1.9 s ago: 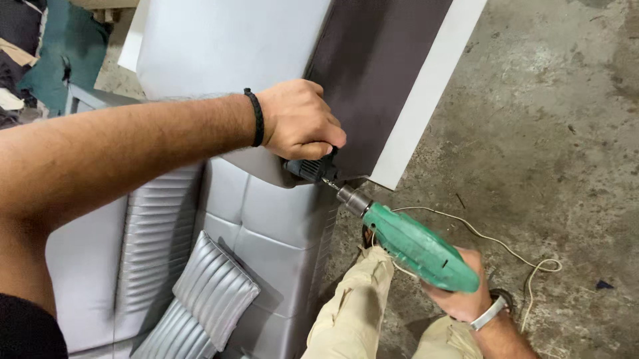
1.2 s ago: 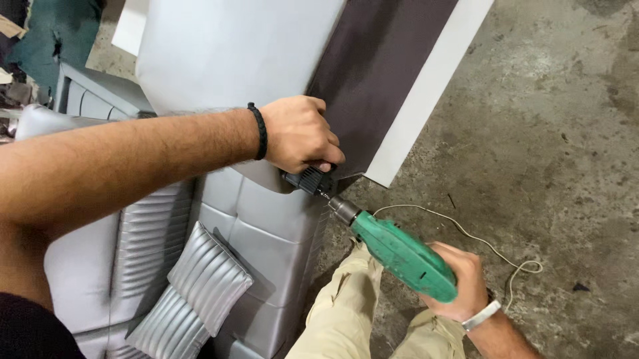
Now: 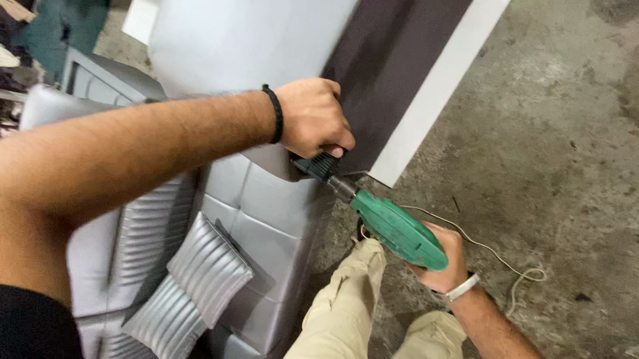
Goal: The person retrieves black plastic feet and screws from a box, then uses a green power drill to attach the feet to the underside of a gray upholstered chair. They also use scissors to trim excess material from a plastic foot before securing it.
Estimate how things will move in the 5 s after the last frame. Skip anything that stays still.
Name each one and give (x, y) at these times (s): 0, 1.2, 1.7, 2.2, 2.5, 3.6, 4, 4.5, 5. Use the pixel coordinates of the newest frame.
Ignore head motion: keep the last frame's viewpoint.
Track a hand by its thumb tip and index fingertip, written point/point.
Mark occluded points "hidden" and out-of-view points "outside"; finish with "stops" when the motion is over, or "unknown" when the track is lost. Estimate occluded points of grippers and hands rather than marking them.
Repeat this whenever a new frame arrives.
green power drill: (395, 228) (487, 297) (548, 284) (557, 272) (567, 271) (534, 188) (570, 133) (520, 168) (508, 199)
long black screw: (456, 203) (456, 203) (456, 203) (454, 206) (445, 184) hidden hidden (357, 140) (353, 155)
left hand: (338, 156)/(327, 144) (361, 131)/(328, 126) (432, 234)/(434, 230) (446, 200)/(449, 196) (435, 188)/(438, 185) (324, 154)/(319, 139) (320, 130)/(320, 119) (372, 140)/(374, 134) (365, 158)/(367, 149)
right hand: (406, 254)/(404, 231) (468, 336)/(480, 306) (529, 309)/(536, 290) (535, 286)/(551, 270) (532, 281)/(544, 258) (547, 219)/(531, 189) (567, 182)/(543, 155) (535, 213)/(520, 176) (514, 235)/(509, 204)

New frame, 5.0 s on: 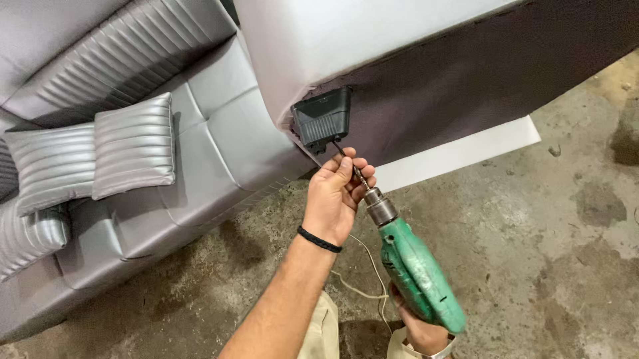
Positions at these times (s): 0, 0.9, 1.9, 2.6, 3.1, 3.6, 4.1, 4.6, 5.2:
green power drill: (417, 273) (396, 292) (385, 292) (386, 294) (380, 273) (369, 241) (367, 247) stops
left hand: (345, 158)/(352, 153) (352, 172)/(361, 176) (349, 173)/(360, 183) (349, 171)/(358, 184) (343, 156)/(355, 165) (295, 122)/(304, 150) (331, 36)/outside (322, 33)/outside (317, 33)/outside
right hand: (400, 302)/(415, 277) (382, 319)/(389, 298) (370, 316)/(377, 295) (373, 314)/(381, 292) (371, 297)/(377, 275) (356, 268)/(365, 253) (357, 270)/(364, 254) (356, 274)/(361, 257) (357, 269)/(362, 251)

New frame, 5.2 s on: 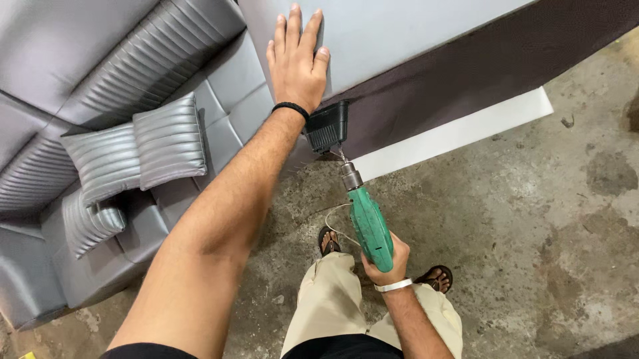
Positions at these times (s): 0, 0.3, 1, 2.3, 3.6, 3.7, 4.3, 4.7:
left hand: (322, 51)/(317, 15) (316, 50)/(313, 13) (325, 160)/(332, 158) (337, 141)/(347, 140) (333, 144)/(350, 142) (327, 157)/(345, 154) (350, 31)/outside (343, 32)/outside
right hand: (364, 245)/(368, 231) (355, 247)/(362, 231) (354, 241)/(364, 226) (358, 253)/(371, 239) (357, 251)/(366, 239) (357, 250)/(366, 236) (347, 246)/(351, 233) (349, 246)/(347, 232)

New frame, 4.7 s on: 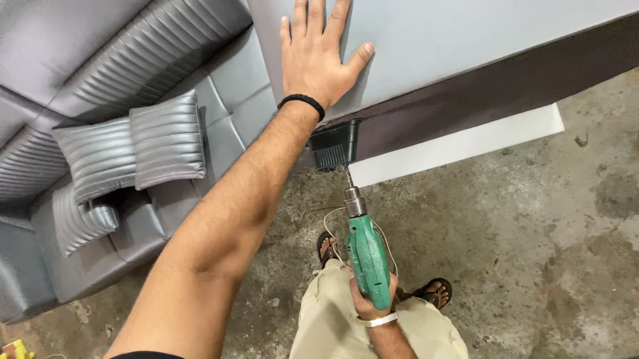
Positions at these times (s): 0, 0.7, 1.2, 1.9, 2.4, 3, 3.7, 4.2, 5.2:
green power drill: (368, 258) (379, 250) (386, 264) (389, 285) (378, 290) (372, 286) (362, 265) (364, 269) (357, 255)
long black screw: hidden hidden hidden (335, 181) (332, 176) (333, 177) (337, 168) stops
left hand: (365, 51)/outside (356, 43)/(338, 3) (336, 175)/(346, 171) (338, 205)/(352, 202) (330, 199)/(339, 203) (337, 200)/(347, 205) (331, 183)/(346, 183) (330, 180)/(343, 183) (327, 172)/(342, 176)
right hand: (356, 275)/(354, 260) (366, 269)/(377, 254) (366, 285)/(378, 270) (373, 312)/(381, 298) (365, 311)/(374, 295) (362, 306)/(372, 285) (351, 285)/(360, 272) (353, 286)/(362, 270) (350, 276)/(358, 259)

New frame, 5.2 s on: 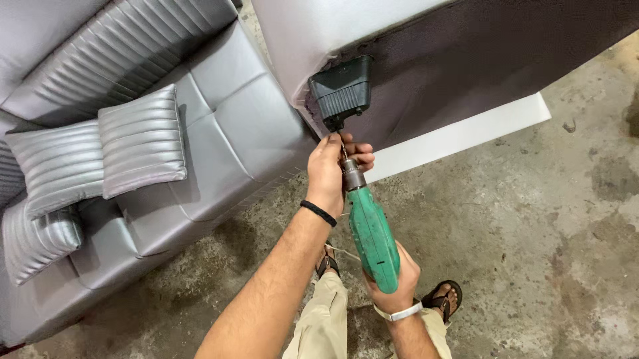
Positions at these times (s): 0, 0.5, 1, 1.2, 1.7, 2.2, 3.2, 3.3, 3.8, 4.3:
green power drill: (372, 235) (369, 232) (369, 229) (366, 229) (366, 227) (354, 208) (485, 258) (517, 274) outside hidden
right hand: (366, 261)/(375, 239) (360, 255)/(366, 237) (359, 248)/(364, 234) (355, 248)/(360, 234) (353, 247)/(355, 236) (350, 230)/(357, 213) (449, 299)/(460, 278) (473, 313)/(484, 289) outside/(606, 327) outside

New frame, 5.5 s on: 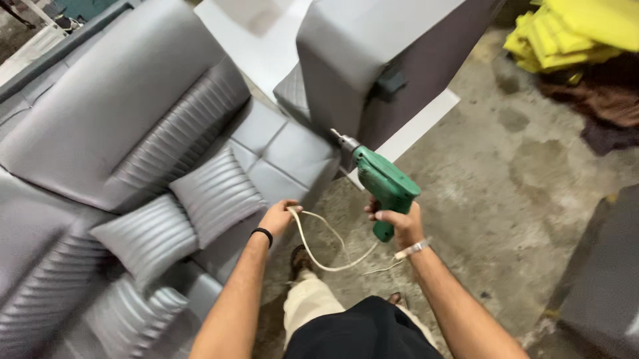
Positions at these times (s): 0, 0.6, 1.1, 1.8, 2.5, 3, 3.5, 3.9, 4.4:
green power drill: (384, 182) (280, 167) (266, 178) (274, 155) stops
left hand: (301, 207)/(297, 202) (284, 160)/(284, 169) (273, 177)/(265, 186) (321, 67)/(312, 59) outside outside outside outside outside
right hand: (381, 215)/(376, 197) (283, 193)/(292, 193) (320, 196)/(321, 197) (417, 136)/(415, 135) (492, 9)/(489, 9) outside outside outside outside

